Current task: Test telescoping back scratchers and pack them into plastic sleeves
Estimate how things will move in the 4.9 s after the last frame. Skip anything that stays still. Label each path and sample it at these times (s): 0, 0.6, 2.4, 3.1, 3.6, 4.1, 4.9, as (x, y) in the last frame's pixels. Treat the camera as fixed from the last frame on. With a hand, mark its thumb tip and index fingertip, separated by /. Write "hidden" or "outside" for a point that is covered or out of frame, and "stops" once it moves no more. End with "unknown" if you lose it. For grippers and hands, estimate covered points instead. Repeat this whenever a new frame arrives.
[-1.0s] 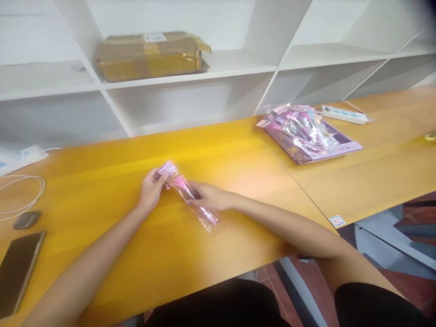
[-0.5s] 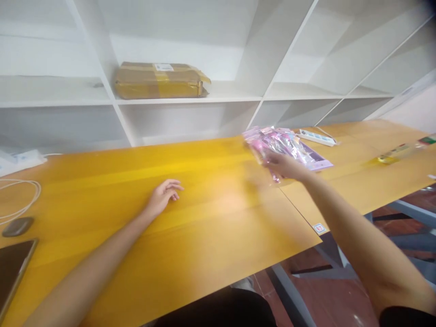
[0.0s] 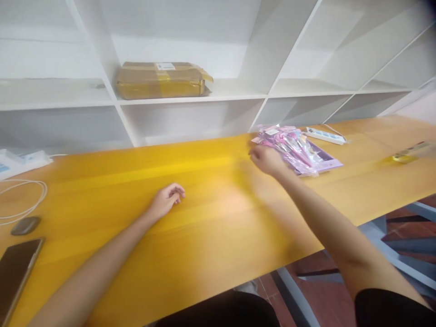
smartphone: (16, 272) (16, 272) (196, 197) (197, 201) stops
left hand: (179, 196)/(183, 193) (182, 202)/(188, 207) (186, 185)/(193, 187) (181, 185)/(201, 191) (184, 185)/(201, 191) (179, 184)/(199, 190) unknown
right hand: (253, 155)/(250, 157) (223, 177)/(220, 175) (196, 203)/(199, 204) (203, 208)/(202, 204) (203, 207)/(199, 196) (201, 212)/(196, 196) (203, 214)/(197, 198)

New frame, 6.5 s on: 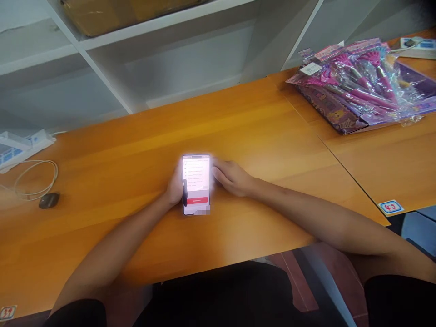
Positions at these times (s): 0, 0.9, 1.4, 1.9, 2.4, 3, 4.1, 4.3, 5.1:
left hand: (182, 156)/(205, 167) (190, 167)/(202, 175) (187, 164)/(205, 171) (192, 167)/(202, 175) (185, 160)/(205, 170) (184, 160)/(202, 168) (184, 155)/(204, 165) (185, 157)/(205, 164) (186, 156)/(207, 166)
right hand: (211, 169)/(212, 176) (205, 189)/(208, 178) (206, 190)/(208, 177) (205, 191)/(204, 176) (206, 188)/(207, 178) (208, 185)/(205, 175) (212, 178)/(199, 154) (211, 186)/(195, 166) (213, 174)/(202, 152)

